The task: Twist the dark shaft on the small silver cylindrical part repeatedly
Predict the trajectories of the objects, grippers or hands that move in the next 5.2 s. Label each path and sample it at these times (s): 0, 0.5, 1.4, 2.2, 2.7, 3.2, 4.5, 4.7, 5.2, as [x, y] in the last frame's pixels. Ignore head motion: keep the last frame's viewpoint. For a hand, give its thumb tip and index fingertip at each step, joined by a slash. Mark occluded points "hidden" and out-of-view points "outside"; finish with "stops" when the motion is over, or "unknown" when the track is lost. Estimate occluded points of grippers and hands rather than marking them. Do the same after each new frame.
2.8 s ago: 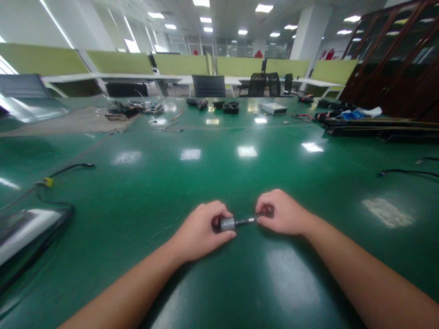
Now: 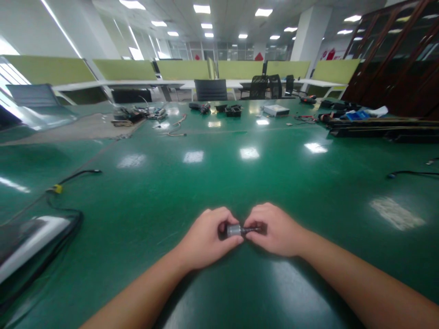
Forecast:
right hand: [249, 235]/[247, 233] [260, 233]/[259, 232] [246, 238]/[243, 233] [246, 236]/[242, 230] [247, 236]/[245, 232] [250, 234]/[248, 229] [263, 228]/[263, 226] [249, 235]/[248, 230] [247, 233]/[245, 228]

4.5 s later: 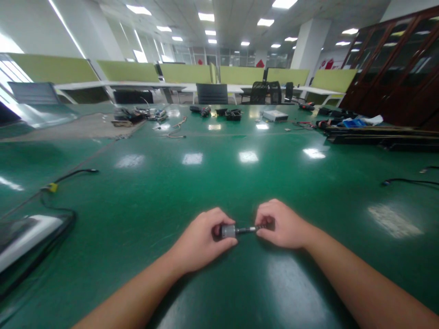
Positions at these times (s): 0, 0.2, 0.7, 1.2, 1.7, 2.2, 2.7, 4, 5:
right hand: [258, 233]/[259, 231] [244, 240]/[243, 234] [243, 238]/[240, 233] [242, 239]/[239, 234] [245, 238]/[243, 235] [247, 239]/[246, 235] [251, 235]/[251, 232] [242, 239]/[241, 236] [244, 239]/[242, 236]

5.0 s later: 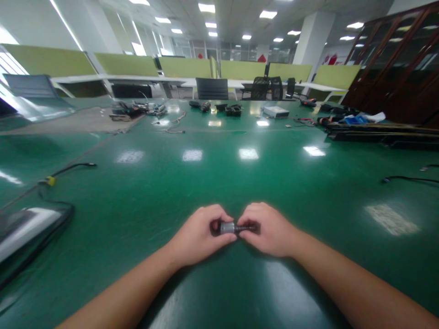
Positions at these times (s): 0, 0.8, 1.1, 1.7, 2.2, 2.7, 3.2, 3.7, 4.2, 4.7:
right hand: [242, 235]/[240, 231] [247, 236]/[243, 232] [249, 235]/[244, 231] [251, 233]/[253, 230] [257, 231]/[259, 228] [261, 230]/[262, 228] [244, 233]/[244, 230] [242, 234]/[240, 230] [241, 236]/[238, 233] [243, 237]/[241, 235]

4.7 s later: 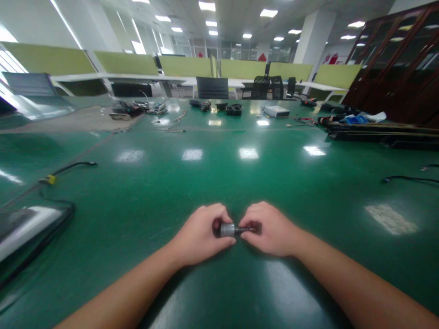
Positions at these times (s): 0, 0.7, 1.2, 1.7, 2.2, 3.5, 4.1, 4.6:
right hand: [244, 236]/[242, 234] [249, 237]/[244, 234] [248, 233]/[247, 231] [256, 230]/[255, 228] [260, 229]/[260, 227] [241, 236]/[237, 232] stops

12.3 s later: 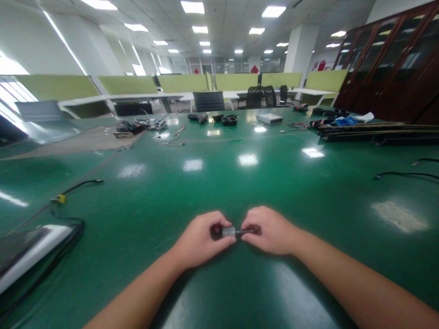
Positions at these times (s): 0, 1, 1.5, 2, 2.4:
right hand: [243, 237]/[244, 235] [263, 231]/[262, 230] [242, 238]/[239, 233] stops

